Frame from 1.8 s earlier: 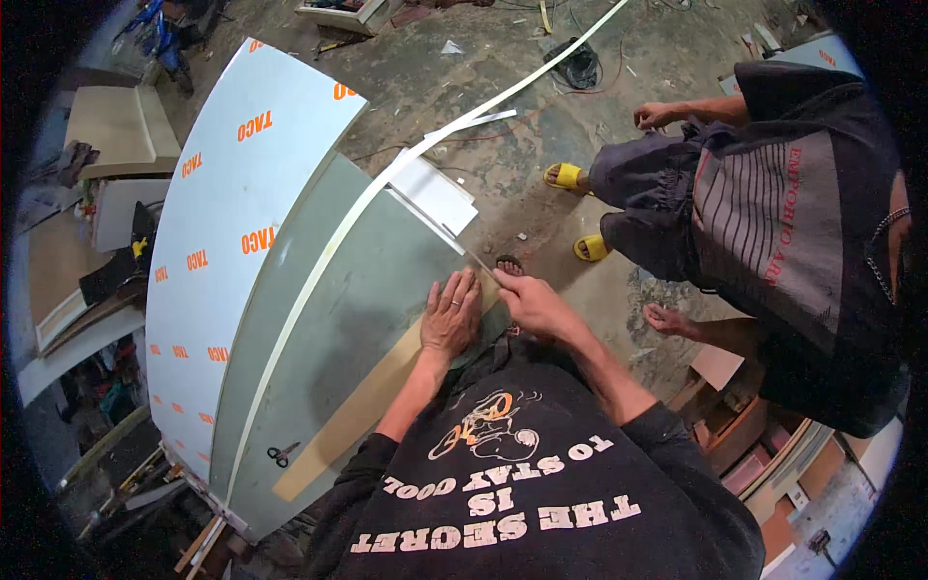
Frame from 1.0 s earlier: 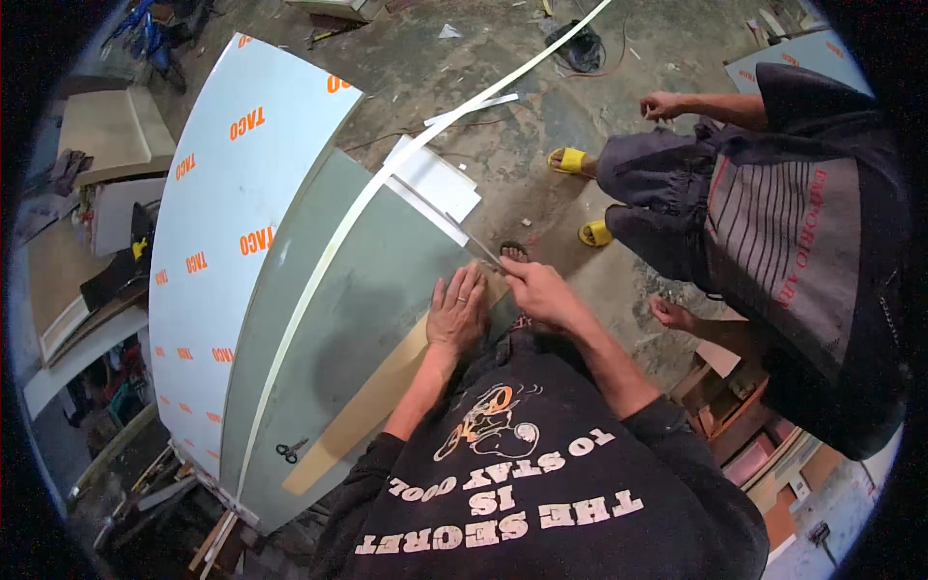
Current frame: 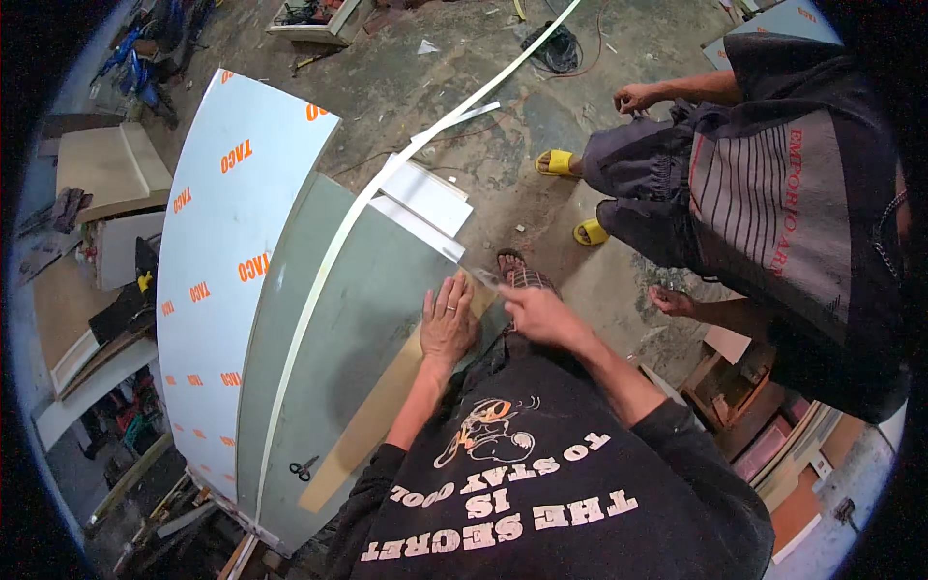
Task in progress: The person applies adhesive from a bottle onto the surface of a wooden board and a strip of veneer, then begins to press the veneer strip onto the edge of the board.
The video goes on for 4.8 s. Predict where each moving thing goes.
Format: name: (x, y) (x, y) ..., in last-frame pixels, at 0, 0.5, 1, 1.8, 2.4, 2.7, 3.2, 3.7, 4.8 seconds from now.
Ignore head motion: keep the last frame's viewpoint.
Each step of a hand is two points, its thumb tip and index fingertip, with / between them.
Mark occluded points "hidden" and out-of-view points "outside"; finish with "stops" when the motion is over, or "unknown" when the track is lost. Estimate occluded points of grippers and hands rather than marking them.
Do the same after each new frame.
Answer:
long tan veneer strip: (386, 400) (382, 407) (402, 385) (470, 299) (470, 254) (480, 234) (519, 114) (836, 106) (836, 106)
thin metal blade: (486, 280) (482, 278) (529, 229) (591, 289) (593, 293) (598, 288) (585, 278) hidden hidden
left hand: (468, 313)/(469, 284) (468, 311)/(469, 284) (473, 320)/(443, 290) (534, 237)/(508, 209) (527, 154)/(501, 130) (532, 169)/(466, 106) (474, 341)/(450, 297) (446, 331)/(436, 329) (406, 339)/(404, 349)
right hand: (511, 301)/(504, 288) (505, 299)/(495, 287) (550, 255)/(550, 254) (597, 307)/(596, 315) (601, 308)/(598, 315) (602, 303)/(602, 311) (591, 293)/(591, 301) (599, 270)/(599, 266) (596, 334)/(600, 347)

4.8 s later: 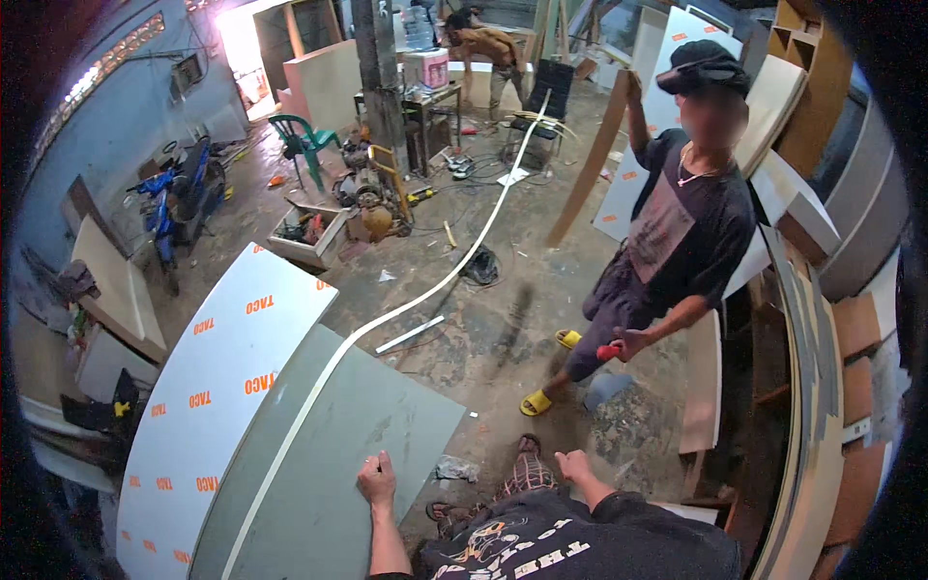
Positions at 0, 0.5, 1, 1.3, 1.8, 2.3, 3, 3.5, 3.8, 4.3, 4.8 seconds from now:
left hand: (379, 453)/(378, 468) (374, 443)/(378, 459) (387, 439)/(396, 455) (382, 456)/(394, 471) (387, 476)/(396, 485) (454, 297)/(459, 303) (427, 277)/(426, 282) (285, 236)/(285, 239) (266, 294)/(257, 309) (284, 323)/(294, 334) (276, 339)/(288, 339)
right hand: (550, 454)/(560, 467) (591, 429)/(597, 437) (596, 407)/(601, 415) (573, 363)/(579, 366) (546, 304)/(550, 307) (528, 225)/(533, 228) (471, 216)/(472, 220) (358, 162)/(364, 164) (330, 190)/(337, 191) (223, 231)/(227, 232) (164, 290)/(166, 289)

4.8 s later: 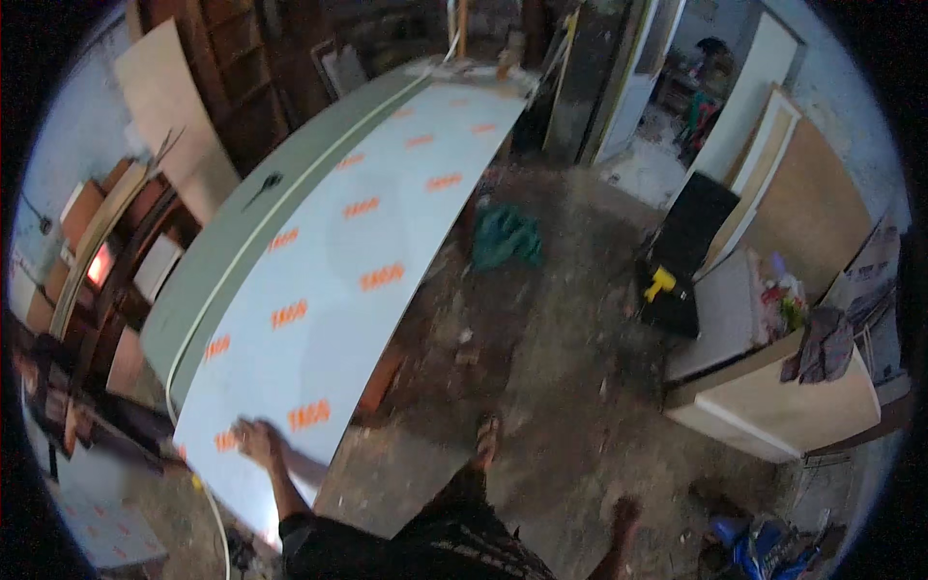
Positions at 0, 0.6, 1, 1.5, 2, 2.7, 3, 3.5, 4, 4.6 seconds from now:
white TACO laminated board: (336, 268) (336, 268) (336, 268) (336, 268) (336, 268) (336, 268) (336, 268) (336, 268) (336, 268) (394, 235)
left hand: (260, 424)/(241, 419) (462, 262)/(443, 248) (457, 248)/(438, 248) (448, 245)/(426, 253) (494, 182)/(488, 189) (528, 143)/(508, 127) (526, 140)/(509, 127) (526, 133)/(512, 129) (524, 137)/(510, 132) (524, 135)/(507, 122)
right hand: (622, 490)/(620, 494) (604, 397)/(605, 400) (644, 332)/(641, 333) (638, 261)/(637, 266) (599, 155)/(599, 160) (545, 107)/(543, 111) (521, 102)/(513, 100) (516, 107)/(508, 101) (515, 107)/(505, 103) (513, 106)/(498, 100)

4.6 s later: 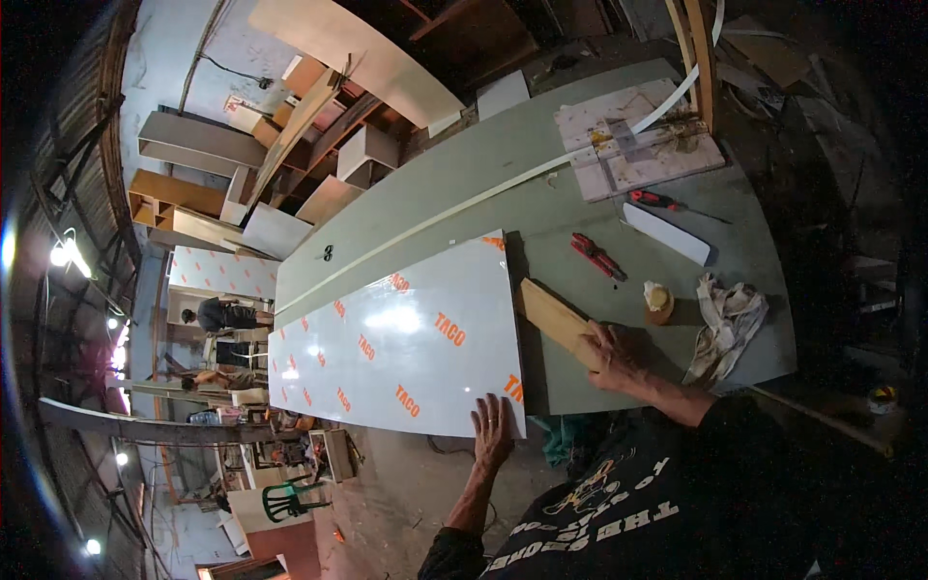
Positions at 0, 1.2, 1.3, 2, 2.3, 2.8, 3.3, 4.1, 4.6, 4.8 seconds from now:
plastic bottle of amber glue: (658, 303) (658, 303) (658, 303) (658, 303) (658, 303) (663, 309) (566, 404) (607, 351) (628, 320) (568, 299)
left hand: (507, 430)/(501, 399) (507, 423)/(506, 394) (507, 424)/(506, 394) (510, 424)/(511, 395) (510, 428)/(511, 396) (518, 425)/(503, 390) (544, 436)/(514, 404) (527, 419)/(505, 389) (515, 426)/(497, 398) (501, 420)/(483, 394)
right hand: (591, 375)/(586, 338) (527, 369)/(532, 360) (526, 368)/(532, 360) (525, 365)/(533, 358) (580, 364)/(580, 358) (644, 322)/(666, 292) (615, 400)/(617, 360) (635, 280)/(645, 260) (667, 263)/(668, 250) (609, 264)/(613, 239)

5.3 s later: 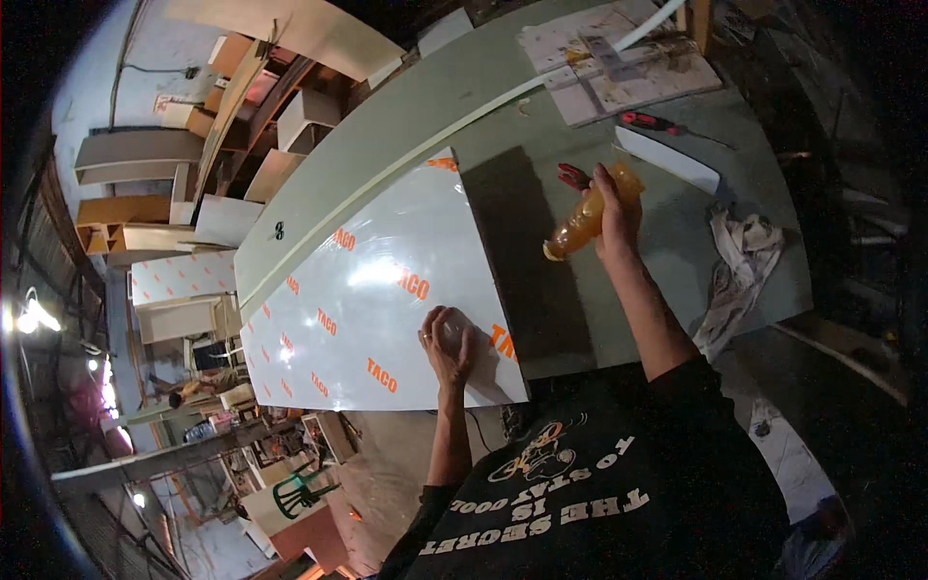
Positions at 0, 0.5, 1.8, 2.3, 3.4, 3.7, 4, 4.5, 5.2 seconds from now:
plastic bottle of amber glue: (592, 213) (576, 197) (523, 183) (548, 214) (568, 303) (577, 335) (577, 354) (586, 370) (592, 382)
right hand: (603, 168)/(604, 173) (575, 165)/(574, 160) (547, 150)/(555, 152) (559, 187)/(573, 184) (582, 281)/(580, 275) (598, 314)/(595, 303) (604, 335)/(604, 322) (597, 356)/(606, 343) (613, 365)/(615, 345)

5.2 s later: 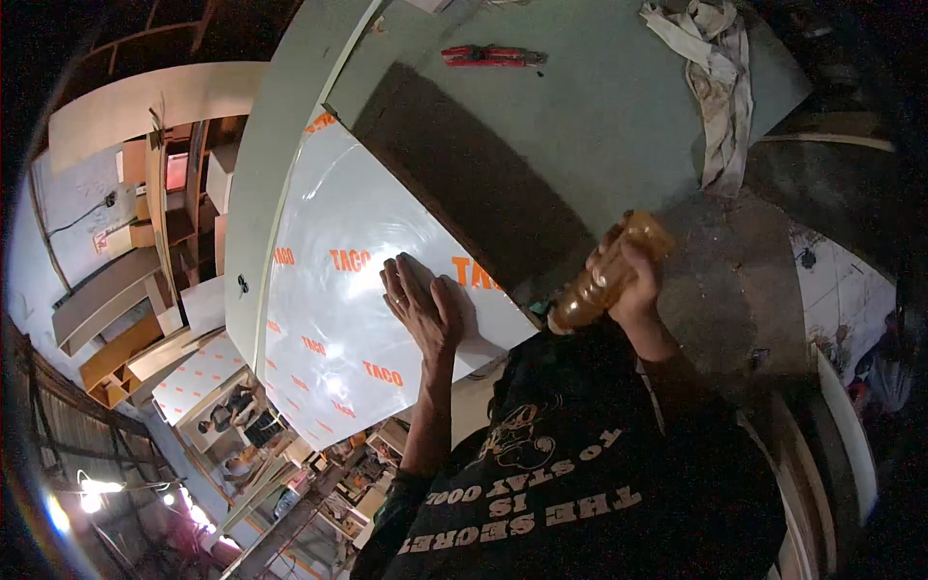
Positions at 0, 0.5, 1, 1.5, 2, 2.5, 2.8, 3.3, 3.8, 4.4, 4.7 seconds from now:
plastic bottle of amber glue: (608, 275) (561, 207) (588, 266) (510, 175) (433, 93) (534, 199) (456, 121) (395, 88) (414, 105) (362, 57) (367, 50)
left hand: (438, 279)/(399, 257) (440, 284)/(402, 260) (439, 282)/(401, 259) (439, 285)/(401, 263) (442, 285)/(403, 261) (443, 289)/(403, 266) (439, 288)/(402, 266) (443, 294)/(406, 273) stops
right hand: (623, 242)/(614, 219) (586, 167)/(571, 151) (605, 237)/(595, 210) (514, 135)/(508, 133) (430, 63)/(443, 57) (536, 165)/(529, 148) (461, 82)/(459, 86) (386, 59)/(394, 47) (409, 71)/(413, 73) (356, 29)/(370, 24) (357, 25)/(371, 23)

